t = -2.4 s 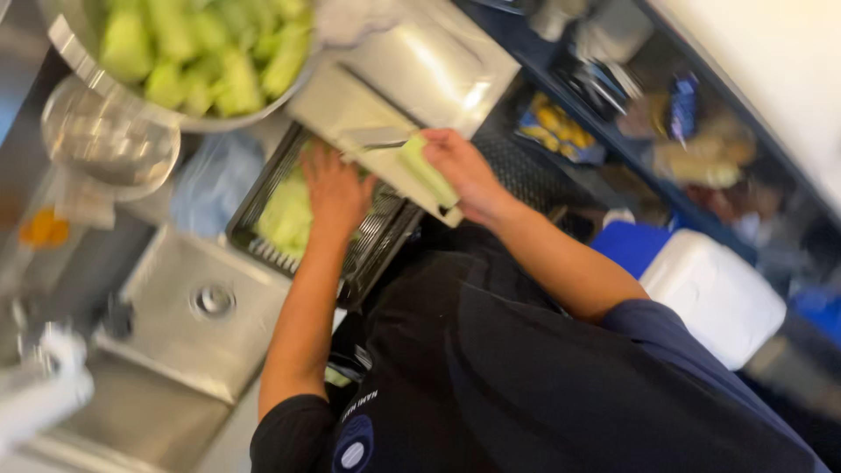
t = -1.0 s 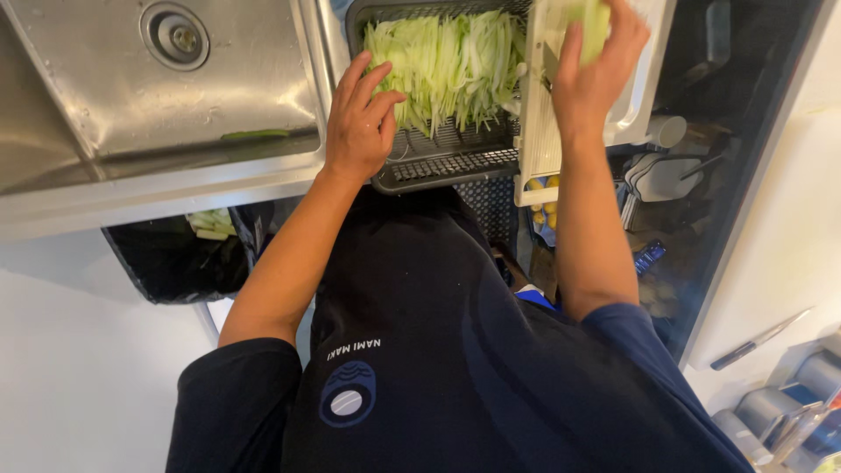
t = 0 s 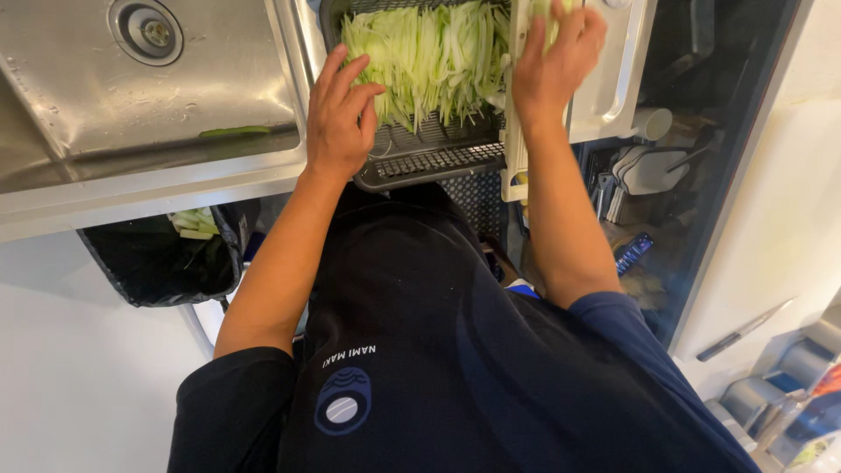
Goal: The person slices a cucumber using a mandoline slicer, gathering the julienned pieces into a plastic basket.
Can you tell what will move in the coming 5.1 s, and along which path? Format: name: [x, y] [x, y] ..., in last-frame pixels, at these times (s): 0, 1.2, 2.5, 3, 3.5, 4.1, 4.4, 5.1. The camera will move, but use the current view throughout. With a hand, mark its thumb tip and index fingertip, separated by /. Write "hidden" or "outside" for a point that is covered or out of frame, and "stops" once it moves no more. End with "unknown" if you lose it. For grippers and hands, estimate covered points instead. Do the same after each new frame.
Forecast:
peeled cucumber piece: [552, 18] [570, 139] [546, 129] [552, 74] [558, 68] [566, 61] [571, 131] [585, 54]
left hand: [373, 97]/[382, 91] [469, 111]/[478, 63] [369, 111]/[374, 94] [369, 113]/[375, 100] [371, 113]/[377, 99] [369, 113]/[376, 99] [376, 111]/[385, 99] [386, 112]/[388, 95]
right hand: [540, 28]/[564, 18] [574, 131]/[592, 113] [543, 123]/[564, 103] [548, 75]/[572, 52] unknown

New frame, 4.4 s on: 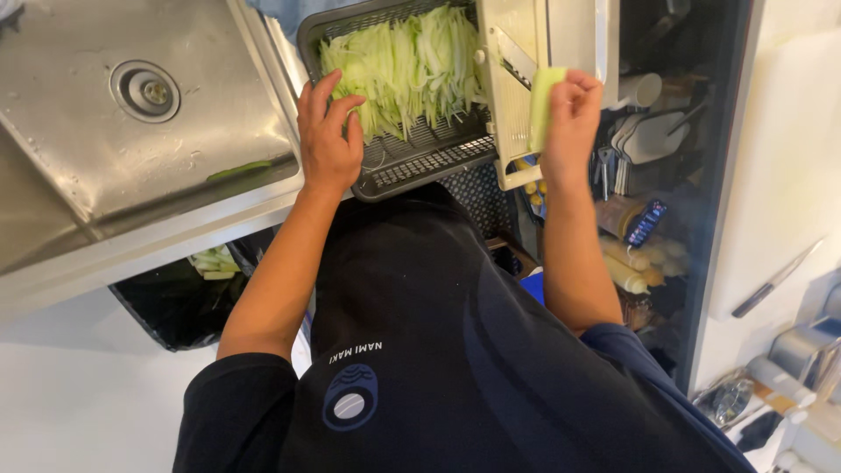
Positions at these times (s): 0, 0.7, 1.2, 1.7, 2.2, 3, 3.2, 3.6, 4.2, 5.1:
peeled cucumber piece: [545, 108] [547, 32] [505, 134] [194, 319] hidden hidden hidden hidden hidden hidden
peeled cucumber piece: hidden hidden hidden hidden hidden hidden hidden hidden [481, 121] [463, 141]
left hand: [353, 115]/[360, 102] [361, 114]/[361, 97] [444, 138]/[455, 110] [175, 338]/[186, 300] [155, 292]/[120, 295] unknown
right hand: [557, 88]/[562, 80] [569, 8]/[565, 9] [523, 101]/[508, 98] [327, 192]/[322, 187] [321, 206]/[321, 198] [585, 160]/[585, 154] [599, 164]/[599, 160] [567, 72]/[568, 54] [467, 119]/[504, 80] [453, 122]/[476, 107]

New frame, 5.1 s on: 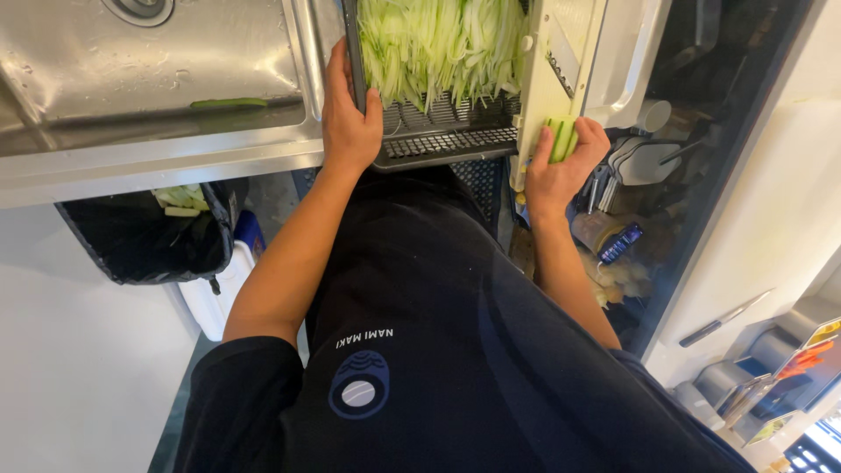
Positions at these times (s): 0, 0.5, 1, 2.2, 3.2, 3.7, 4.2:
peeled cucumber piece: [560, 139] [571, 113] [596, 33] [633, 20] [610, 78] [600, 105] hidden
left hand: [371, 91]/[340, 39] [374, 88]/[346, 42] [384, 85]/[356, 38] stops
right hand: [555, 117]/[586, 109] [561, 100]/[592, 89] [639, 27]/[636, 20] [611, 18]/[648, 0] unknown

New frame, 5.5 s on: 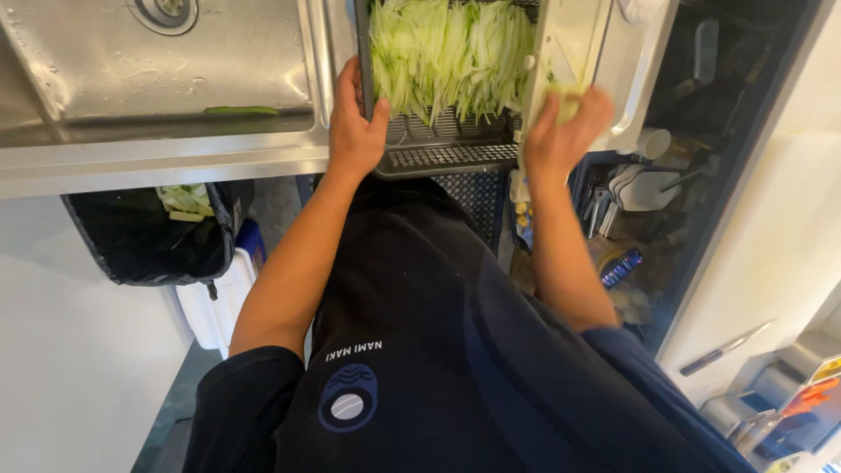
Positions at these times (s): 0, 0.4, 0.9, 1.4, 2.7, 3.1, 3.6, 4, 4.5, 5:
peeled cucumber piece: [565, 104] [570, 116] [573, 92] hidden [581, 48] [552, 139] [565, 130] [570, 124] [576, 116] [586, 15]
right hand: [553, 85]/[572, 87] [558, 102]/[584, 93] [561, 80]/[583, 74] unknown

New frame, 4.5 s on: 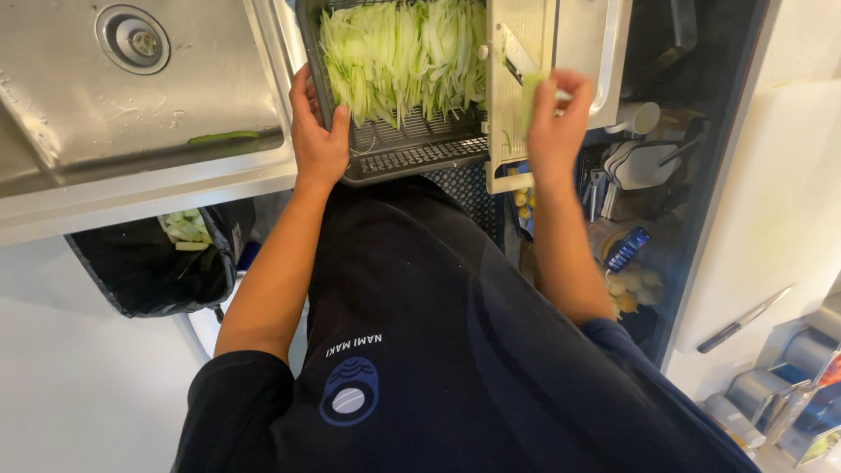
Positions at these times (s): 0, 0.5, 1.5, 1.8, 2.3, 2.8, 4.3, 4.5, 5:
peeled cucumber piece: [534, 102] [534, 5] [551, 136] [552, 139] [543, 126] [553, 19] hidden hidden hidden
cream mandoline slicer: [518, 63] [518, 63] [518, 63] [518, 63] [518, 63] [518, 63] [518, 63] [518, 63] [486, 102]
pile of julienned cucumber: [403, 59] [403, 59] [403, 59] [403, 59] [403, 59] [403, 59] [403, 59] [403, 59] [354, 90]
left hand: [341, 106]/[303, 65] [344, 110]/[305, 69] [343, 111]/[308, 69] [345, 111]/[310, 70] [341, 109]/[306, 69] [342, 119]/[292, 80] [468, 153]/[463, 150] [463, 147]/[463, 144] [400, 96]/[428, 61]
right hand: [544, 81]/[554, 73] outside [592, 108]/[544, 88] [564, 109]/[539, 91] [535, 116]/[560, 103] outside [526, 187]/[529, 182] [530, 168]/[531, 165] [451, 179]/[488, 138]

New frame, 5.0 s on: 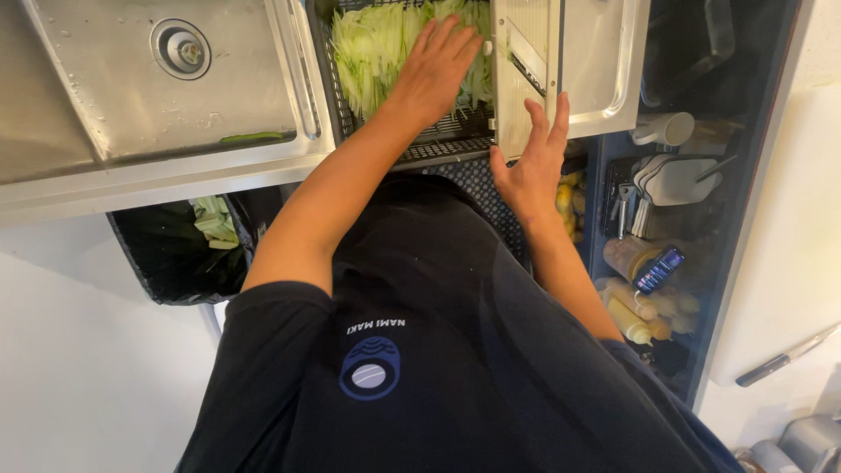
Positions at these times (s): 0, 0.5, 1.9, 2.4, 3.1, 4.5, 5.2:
cream mandoline slicer: [527, 62] [544, 53] [526, 59] [527, 58] [540, 62] stops
pile of julienned cucumber: [401, 55] [408, 45] [408, 54] [408, 48] [406, 57] [412, 61] [428, 39]
left hand: [447, 73]/[475, 37] [480, 65]/[496, 53] [357, 72]/[380, 23] [428, 72]/[453, 43] [462, 72]/[471, 70] [425, 90]/[408, 32] [415, 78]/[409, 37]
right hand: [493, 150]/[530, 103] [505, 149]/[539, 116] [501, 150]/[535, 116] [501, 150]/[535, 116] [505, 147]/[539, 115] [447, 42]/[477, 13] outside

